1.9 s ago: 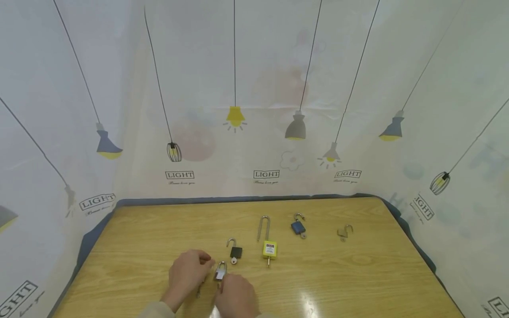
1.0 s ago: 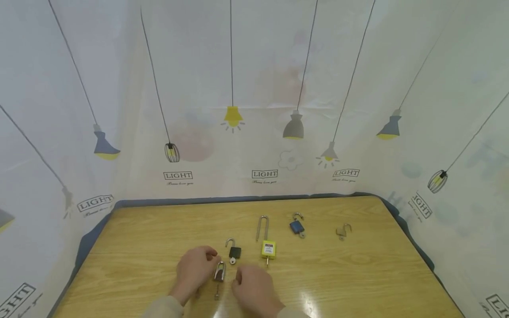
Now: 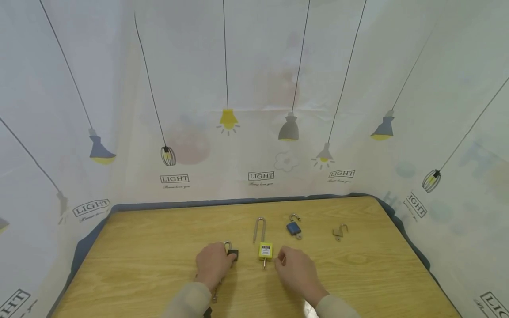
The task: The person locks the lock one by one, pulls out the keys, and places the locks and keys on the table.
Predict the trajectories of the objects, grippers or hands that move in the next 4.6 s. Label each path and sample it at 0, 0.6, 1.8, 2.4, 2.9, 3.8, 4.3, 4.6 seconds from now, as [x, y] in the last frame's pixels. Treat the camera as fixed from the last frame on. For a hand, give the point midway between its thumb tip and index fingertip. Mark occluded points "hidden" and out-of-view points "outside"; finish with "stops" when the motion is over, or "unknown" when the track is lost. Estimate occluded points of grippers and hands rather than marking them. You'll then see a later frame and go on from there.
black padlock: [233, 254] [234, 252] [237, 250] [250, 259] [254, 263] stops
left hand: [232, 256] [236, 251] [239, 248] [251, 255] [255, 258] stops
right hand: [277, 257] [280, 258] [280, 257] [264, 243] [253, 239] [255, 244] stops

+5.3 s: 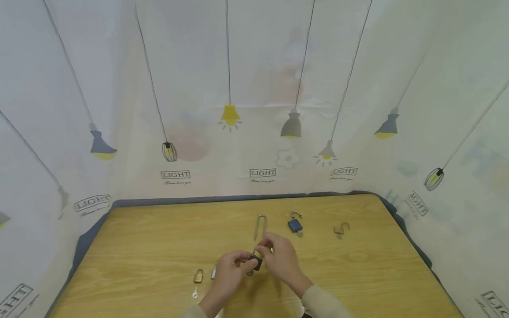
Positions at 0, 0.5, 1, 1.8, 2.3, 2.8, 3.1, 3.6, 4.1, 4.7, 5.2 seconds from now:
black padlock: [255, 261] [255, 260] [255, 259] [253, 260] [249, 255] [248, 253] [250, 254] [250, 254] [249, 253] [247, 249] [241, 251]
left hand: [258, 255] [259, 256] [260, 254] [258, 254] [254, 252] [252, 248] [253, 247] [252, 247] [252, 246] [249, 243] [243, 246]
right hand: [258, 244] [258, 244] [256, 244] [254, 243] [262, 249] [252, 260] [252, 259] [251, 260] [251, 261] [251, 269] [252, 274]

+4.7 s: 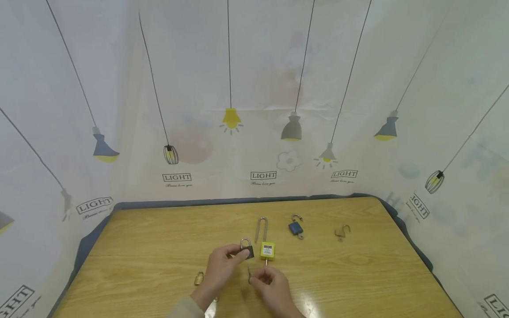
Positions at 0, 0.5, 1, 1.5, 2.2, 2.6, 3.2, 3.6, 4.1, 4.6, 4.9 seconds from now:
black padlock: [247, 251] [242, 253] [240, 263] [240, 269] stops
silver key of the black padlock: [249, 276] [250, 280] [252, 280] [252, 280] [251, 281] [249, 284] [250, 286] [242, 288] stops
left hand: [250, 245] [244, 249] [240, 258] [241, 263] [239, 266] [239, 266] [239, 264] [230, 258] [226, 259] stops
right hand: [252, 272] [253, 277] [253, 277] [254, 277] [253, 279] [251, 280] [253, 284] [246, 288] [245, 288] [246, 290] [249, 294]

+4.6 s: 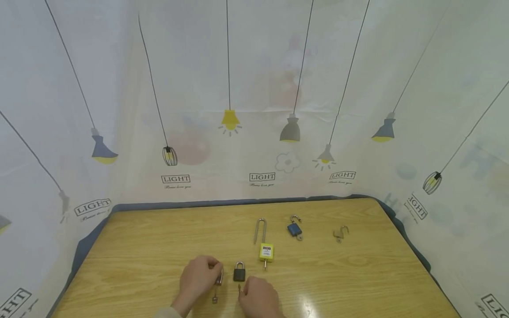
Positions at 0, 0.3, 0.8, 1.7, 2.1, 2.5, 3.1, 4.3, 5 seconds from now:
left hand: [223, 260] [223, 261] [224, 261] [242, 250] [252, 245] [264, 248] stops
right hand: [245, 292] [248, 295] [246, 293] [285, 261] [294, 257] [296, 256] [296, 254] [296, 255] [291, 246]

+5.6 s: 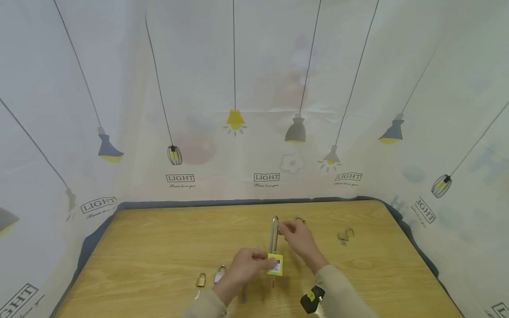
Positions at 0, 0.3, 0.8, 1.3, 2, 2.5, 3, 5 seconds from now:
right hand: [278, 221] [275, 223] [277, 224] [278, 226] [276, 231] [281, 239] [274, 272] [268, 271]

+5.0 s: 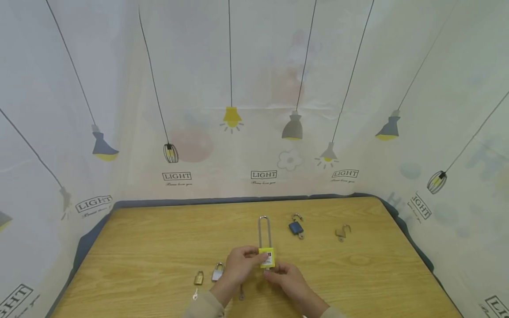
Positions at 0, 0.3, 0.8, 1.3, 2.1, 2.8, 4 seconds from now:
yellow long-shackle padlock: [266, 257] [266, 257] [266, 257] [267, 256] [267, 251] [262, 250] [263, 267]
dark key of the yellow padlock: [267, 272] [267, 272] [267, 272] [268, 272] [270, 272] [272, 275] [280, 271]
left hand: [265, 247] [264, 246] [265, 246] [265, 246] [266, 241] [261, 240] [262, 259]
right hand: [265, 268] [265, 269] [265, 268] [268, 268] [271, 270] [272, 273] [279, 266]

